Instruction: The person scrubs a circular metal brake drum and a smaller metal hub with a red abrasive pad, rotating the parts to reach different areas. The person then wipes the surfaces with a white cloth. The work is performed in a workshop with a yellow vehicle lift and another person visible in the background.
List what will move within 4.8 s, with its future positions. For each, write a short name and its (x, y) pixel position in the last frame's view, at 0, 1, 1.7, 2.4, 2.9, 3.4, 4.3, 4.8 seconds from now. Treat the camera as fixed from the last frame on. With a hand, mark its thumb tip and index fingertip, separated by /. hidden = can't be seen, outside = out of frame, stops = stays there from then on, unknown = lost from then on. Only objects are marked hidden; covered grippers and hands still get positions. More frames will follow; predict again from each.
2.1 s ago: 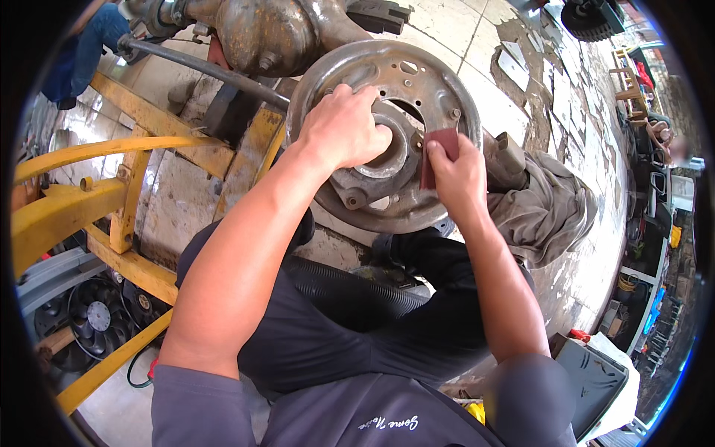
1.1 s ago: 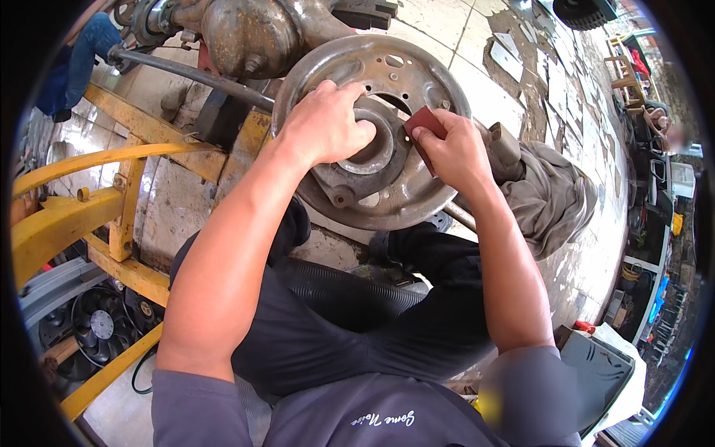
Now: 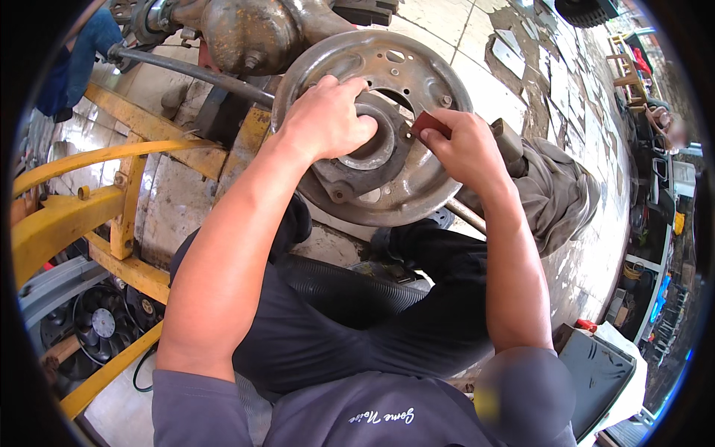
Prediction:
red abrasive pad: (428, 125) (427, 125) (423, 119) (421, 140) (411, 136) (428, 118) (410, 126) (409, 125)
right hand: (426, 131)/(423, 124) (427, 130)/(425, 126) (422, 127)/(426, 123) (423, 147)/(418, 141) (414, 141)/(406, 137) (424, 116)/(418, 123) (416, 131)/(408, 136) (407, 126)/(408, 126)

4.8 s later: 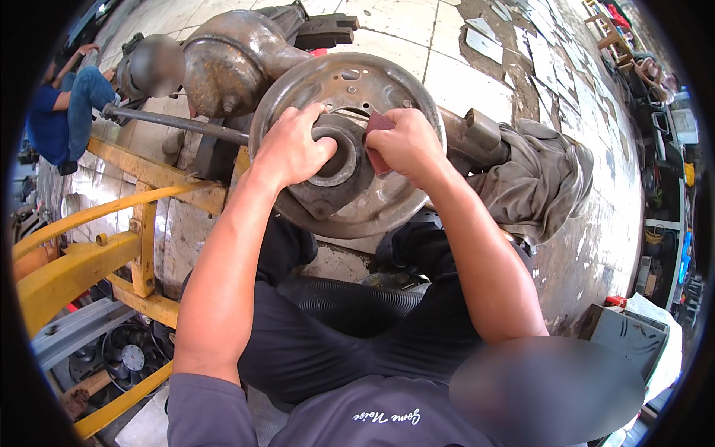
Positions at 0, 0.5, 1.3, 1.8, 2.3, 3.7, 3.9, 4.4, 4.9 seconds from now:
red abrasive pad: (378, 136) (382, 127) (391, 127) (385, 137) (394, 142) (441, 88) (440, 85) (434, 86) (403, 103)
small flanged metal hub: (331, 158) (330, 157) (334, 156) (334, 156) (333, 156) (344, 120) (324, 113) (315, 102) (318, 142)
left hand: (322, 141)/(318, 108) (323, 141)/(318, 108) (329, 140)/(319, 104) (330, 140)/(318, 104) (326, 140)/(315, 105) (334, 133)/(370, 88) (311, 103)/(351, 81) (299, 102)/(329, 63) (309, 130)/(318, 87)
right hand: (374, 138)/(378, 138) (380, 130)/(381, 130) (390, 132)/(388, 129) (385, 145)/(387, 135) (394, 149)/(395, 146) (436, 86)/(435, 81) (434, 88)/(431, 83) (430, 91)/(429, 85) (399, 109)/(395, 103)

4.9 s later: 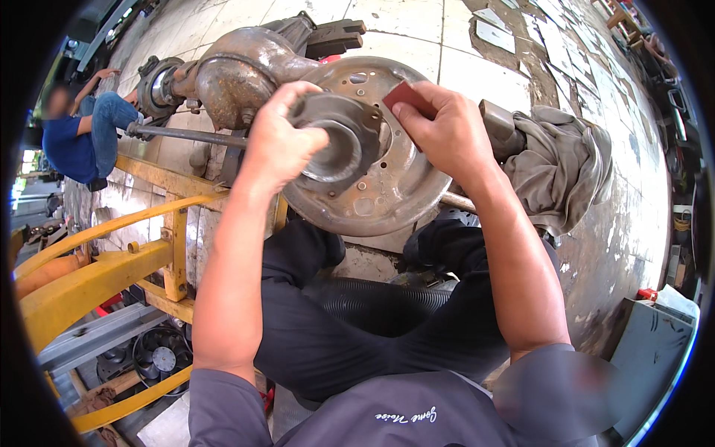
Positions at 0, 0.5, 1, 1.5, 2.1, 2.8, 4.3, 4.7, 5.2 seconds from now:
red abrasive pad: (407, 101) (389, 119) (394, 128) (395, 124) (402, 134) (411, 123) (393, 175) (403, 125) (390, 122)
small flanged metal hub: (331, 146) (340, 156) (339, 157) (343, 154) (345, 154) (333, 154) (329, 162) (324, 167) (329, 165)
left hand: (320, 135)/(325, 94) (323, 139)/(322, 104) (325, 144)/(323, 103) (328, 141)/(311, 90) (331, 143)/(324, 102) (315, 143)/(301, 104) (318, 147)/(296, 123) (314, 169)/(281, 141) (361, 182)/(314, 111)
right hand: (403, 108)/(400, 101) (388, 125)/(391, 122) (396, 135)/(394, 133) (394, 132)/(393, 128) (407, 140)/(406, 136) (403, 132)/(410, 131) (388, 161)/(393, 157) (404, 133)/(407, 130) (392, 134)/(395, 129)

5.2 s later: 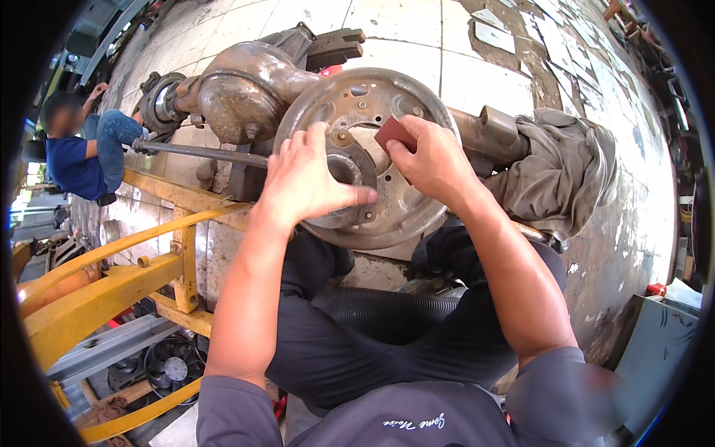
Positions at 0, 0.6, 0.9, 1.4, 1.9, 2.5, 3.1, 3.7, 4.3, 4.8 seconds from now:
red abrasive pad: (393, 134) (366, 130) (367, 133) (371, 131) (388, 124) (376, 121) (404, 164) (398, 140) (383, 149) (374, 134)
small flanged metal hub: (334, 179) (339, 173) (343, 175) (349, 172) (350, 173) (349, 172) (346, 170) (334, 163) (332, 160) (327, 157)
left hand: (367, 195)/(316, 125) (364, 194)/(318, 124) (366, 194)/(320, 122) (368, 194)/(325, 121) (371, 194)/(328, 121) (371, 194)/(328, 120) (369, 193)/(325, 122) (361, 174)/(300, 120) (362, 166)/(297, 122) (358, 157)/(292, 122)
right hand: (395, 146)/(398, 140) (372, 138)/(365, 127) (376, 143)/(369, 136) (378, 136)/(373, 129) (393, 127)/(386, 121) (384, 127)/(378, 119) (406, 162)/(405, 159) (401, 138)/(400, 139) (381, 148)/(379, 143) (375, 133)/(376, 134)

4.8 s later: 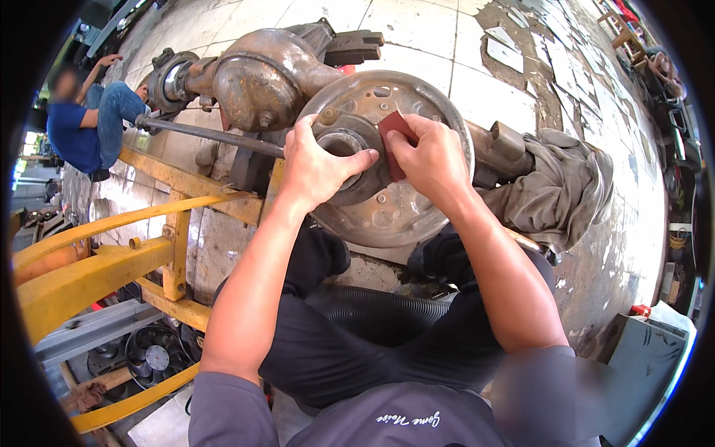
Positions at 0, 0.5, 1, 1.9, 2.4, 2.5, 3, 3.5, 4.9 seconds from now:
red abrasive pad: (394, 136) (401, 145) (400, 153) (396, 127) (396, 119) (392, 119) (392, 121) (424, 130) (407, 196)
small flanged metal hub: (343, 154) (345, 153) (347, 153) (350, 152) (357, 156) (359, 160) (364, 166) (366, 164) (356, 156)
left hand: (376, 157)/(310, 116) (374, 154)/(311, 117) (375, 151)/(306, 121) (380, 155)/(311, 116) (384, 171)/(327, 113) (385, 177)/(332, 115) (387, 181)/(347, 113) (386, 182)/(345, 114) (382, 153)/(320, 121)
right hand: (396, 136)/(395, 137) (402, 144)/(407, 143) (400, 153)/(405, 151) (395, 129)/(399, 124) (392, 121)/(398, 114) (392, 122)/(398, 117) (397, 128)/(395, 119) (419, 128)/(420, 124) (409, 184)/(411, 185)

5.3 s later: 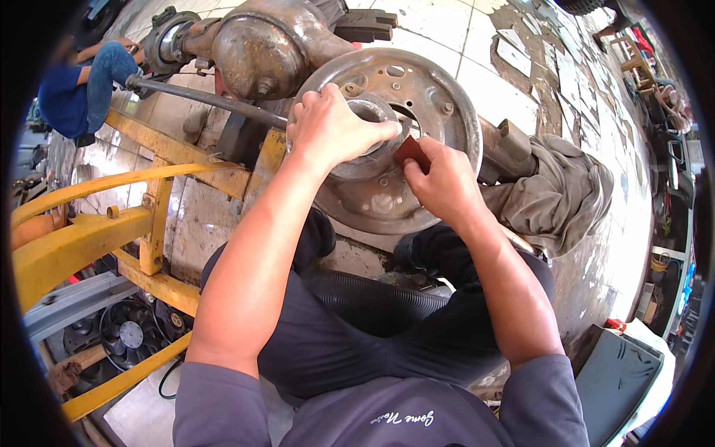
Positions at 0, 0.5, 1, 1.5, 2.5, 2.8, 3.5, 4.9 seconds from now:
red abrasive pad: (410, 155) (411, 173) (412, 173) (417, 170) (428, 152) (428, 171) (416, 168) (414, 164)
right hand: (411, 161)/(416, 156) (412, 167)/(411, 171) (413, 168)/(413, 170) (419, 172)/(421, 171) (430, 151)/(429, 151) (429, 165)/(429, 168) (422, 174)/(417, 167) (434, 166)/(414, 157)

